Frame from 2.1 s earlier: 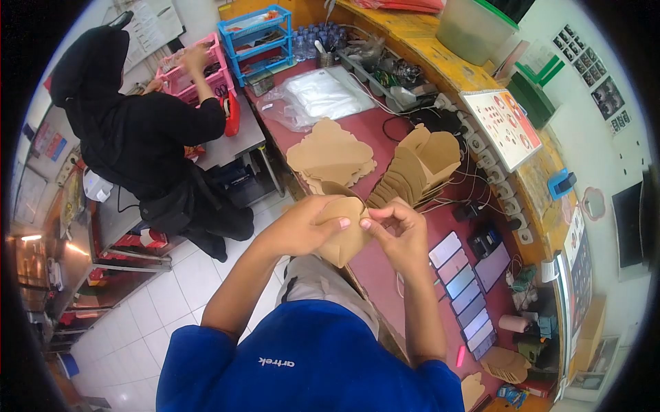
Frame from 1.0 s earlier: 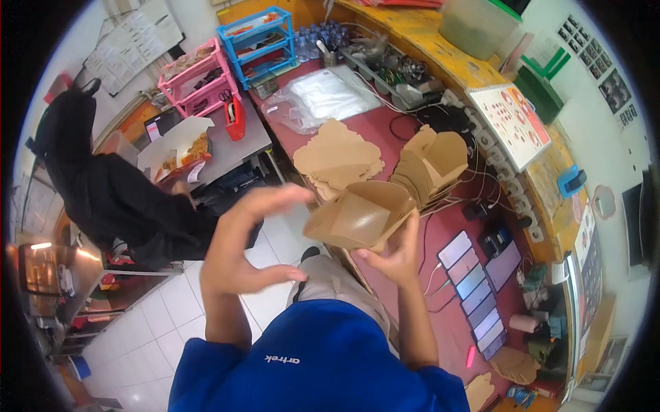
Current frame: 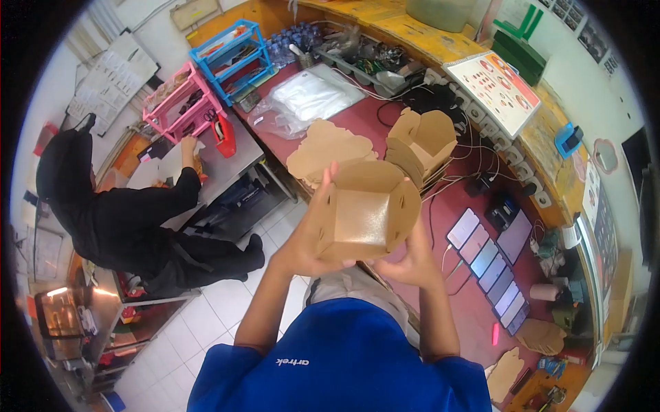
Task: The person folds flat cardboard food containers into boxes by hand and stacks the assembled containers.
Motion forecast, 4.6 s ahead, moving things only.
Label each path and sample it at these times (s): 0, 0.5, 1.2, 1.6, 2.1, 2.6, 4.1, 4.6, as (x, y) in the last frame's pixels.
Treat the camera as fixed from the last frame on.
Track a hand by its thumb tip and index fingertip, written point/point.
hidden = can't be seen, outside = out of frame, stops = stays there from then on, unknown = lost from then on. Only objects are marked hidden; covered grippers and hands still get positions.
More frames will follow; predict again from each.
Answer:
brown cardboard food container: (363, 211) (373, 208) (396, 191) (403, 186) (360, 195) (349, 199) (375, 193) (352, 177)
left hand: (356, 262)/(325, 169) (368, 266)/(337, 165) (379, 219)/(356, 164) (367, 212)/(359, 175) (347, 222)/(338, 165) (340, 231)/(308, 156) (370, 219)/(345, 155) (310, 193)/(306, 161)
right hand: (366, 258)/(404, 180) (357, 249)/(422, 175) (403, 236)/(401, 187) (403, 232)/(407, 185) (392, 218)/(373, 186) (357, 221)/(369, 190) (377, 221)/(383, 205) (368, 215)/(390, 179)

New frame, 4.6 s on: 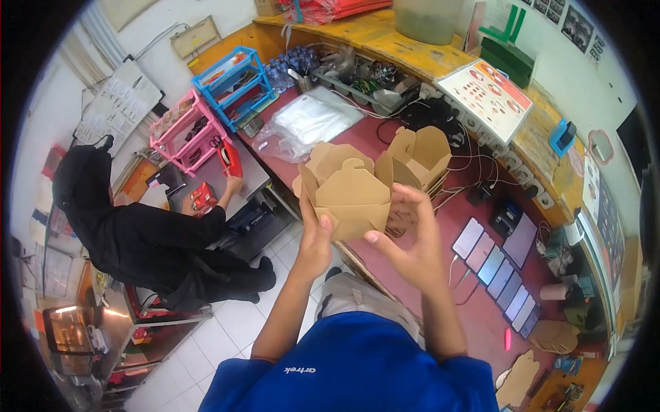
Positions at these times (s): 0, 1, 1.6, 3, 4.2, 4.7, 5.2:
brown cardboard food container: (353, 198) (383, 236) (440, 119) (427, 149) (424, 170) (422, 176) (423, 176)
left hand: (314, 214)/(310, 185) (352, 272)/(342, 198) (391, 125)/(394, 111) (409, 166)/(416, 122) (440, 194)/(414, 194) (444, 154)/(436, 162) (420, 188)/(415, 187)
right hand: (368, 232)/(386, 197) (385, 289)/(420, 225) (426, 152)/(459, 118) (441, 185)/(452, 134) (395, 223)/(421, 191) (397, 226)/(425, 193) (396, 222)/(427, 192)

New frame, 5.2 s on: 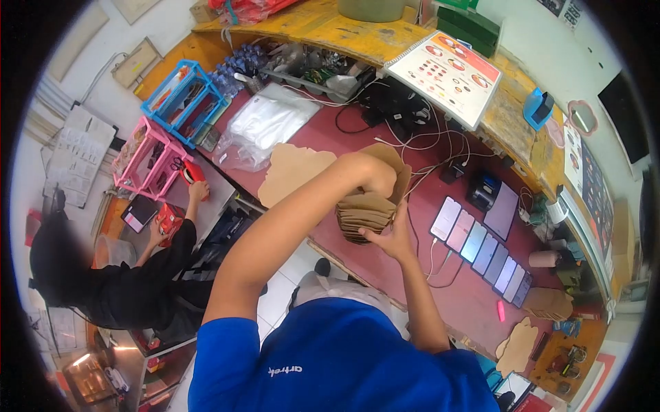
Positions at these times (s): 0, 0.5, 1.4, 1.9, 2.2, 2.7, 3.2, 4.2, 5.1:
brown cardboard food container: (382, 180) (382, 182) (372, 180) (373, 185) (372, 186) (373, 191) (369, 185) stops
brown die-cut cardboard container blank: (293, 173) (293, 173) (293, 173) (293, 173) (293, 173) (293, 173) (293, 173) (293, 178) (252, 169)
left hand: (379, 194)/(375, 191) (390, 164)/(398, 160) (358, 246)/(346, 191) (357, 241)/(347, 193) (358, 240)/(349, 191) (356, 243)/(351, 191) (344, 243)/(337, 191) (307, 199)/(301, 198) (291, 236)/(293, 214)
right hand: (361, 229)/(390, 190) (362, 232)/(393, 191) (370, 174)/(367, 174) (369, 203)/(363, 190) (372, 210)/(362, 191) (374, 214)/(356, 194) (399, 168)/(388, 167) (331, 276)/(331, 259) (294, 180)/(298, 169)

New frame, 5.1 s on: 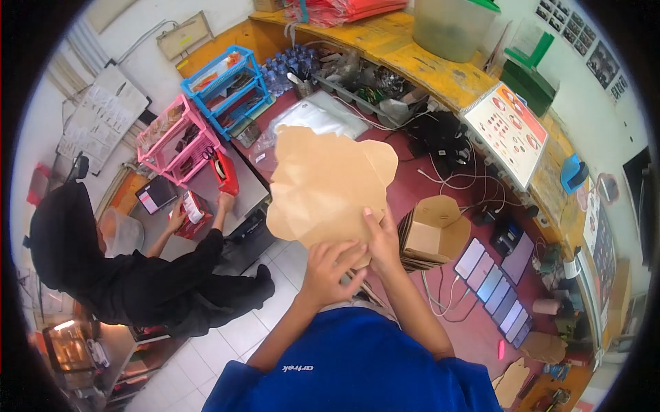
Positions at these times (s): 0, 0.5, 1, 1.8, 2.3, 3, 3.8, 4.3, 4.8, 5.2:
brown die-cut cardboard container blank: (330, 191) (312, 236) (327, 257) (355, 301) (356, 331) (351, 337) (348, 338) (343, 334) (346, 337) (343, 329)
left hand: (352, 265)/(363, 244) (264, 232)/(259, 210) (279, 249)/(271, 226) (326, 299)/(335, 294) (328, 313)/(334, 310) (336, 315)/(343, 310) (333, 325)/(337, 321) (324, 323)/(327, 323) (327, 320)/(335, 318) (326, 318)/(335, 315)
right hand: (364, 209)/(364, 196) (360, 240)/(358, 216) (368, 246)/(366, 224) (380, 344)/(372, 334) (356, 336)/(344, 310) (348, 318)/(346, 306) (346, 319)/(343, 318) (343, 314)/(341, 314) (352, 314)/(350, 312) (352, 316)/(351, 314)

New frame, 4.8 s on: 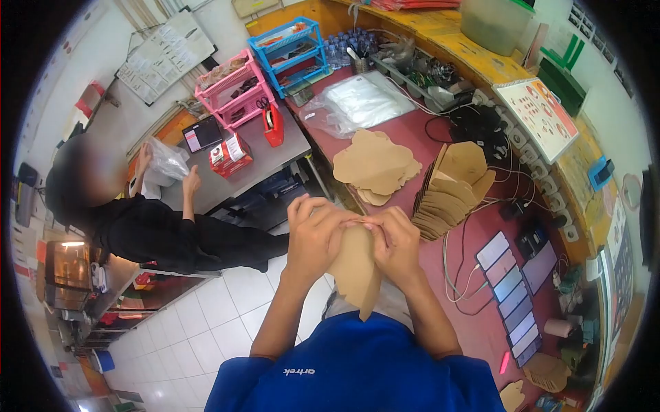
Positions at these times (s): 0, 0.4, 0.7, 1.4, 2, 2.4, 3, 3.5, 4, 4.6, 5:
brown die-cut cardboard container blank: (356, 260) (355, 250) (361, 256) (358, 246) (356, 229) (341, 196) (334, 210) (332, 202) (343, 191) (351, 189) (348, 191)
left hand: (342, 222)/(350, 219) (341, 220)/(351, 218) (355, 224)/(362, 219) (348, 223)/(352, 223) (328, 232)/(345, 221) (336, 223)/(338, 205) (345, 252)/(342, 226) (333, 234)/(335, 209) (339, 236)/(338, 209) (346, 233)/(349, 213) (346, 226)/(352, 207)
right hand: (368, 224)/(367, 219) (368, 225)/(368, 219) (373, 227)/(372, 220) (370, 227)/(370, 224) (384, 230)/(381, 221) (368, 254)/(364, 249) (364, 261)/(367, 256) (372, 244)/(376, 235) (380, 243)/(386, 235) (378, 235)/(381, 232) (370, 226)/(376, 221)

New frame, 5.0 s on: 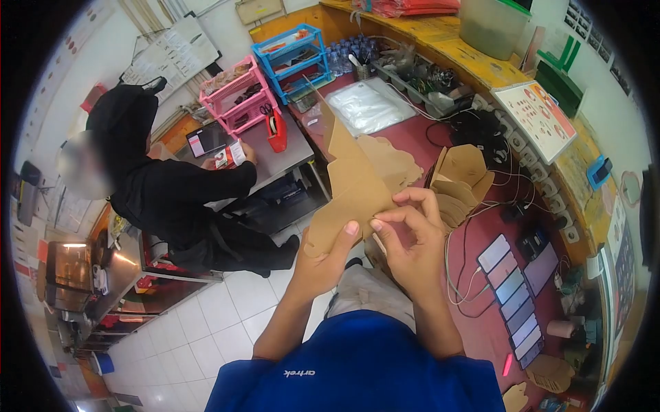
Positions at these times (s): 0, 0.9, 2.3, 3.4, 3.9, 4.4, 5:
brown die-cut cardboard container blank: (353, 191) (343, 192) (358, 228) (367, 213) (361, 205) (370, 208) (379, 236)
left hand: (351, 224)/(356, 206) (346, 216)/(353, 204) (314, 259)/(311, 215) (349, 226)/(351, 220) (350, 222)/(351, 218) (358, 216)/(351, 201) (375, 222)/(373, 218)
right hand: (374, 225)/(379, 219) (375, 214)/(382, 210) (381, 232)/(382, 225) (364, 234)/(369, 212) (359, 231)/(364, 211) (375, 220)/(380, 213) (385, 225)/(387, 221)

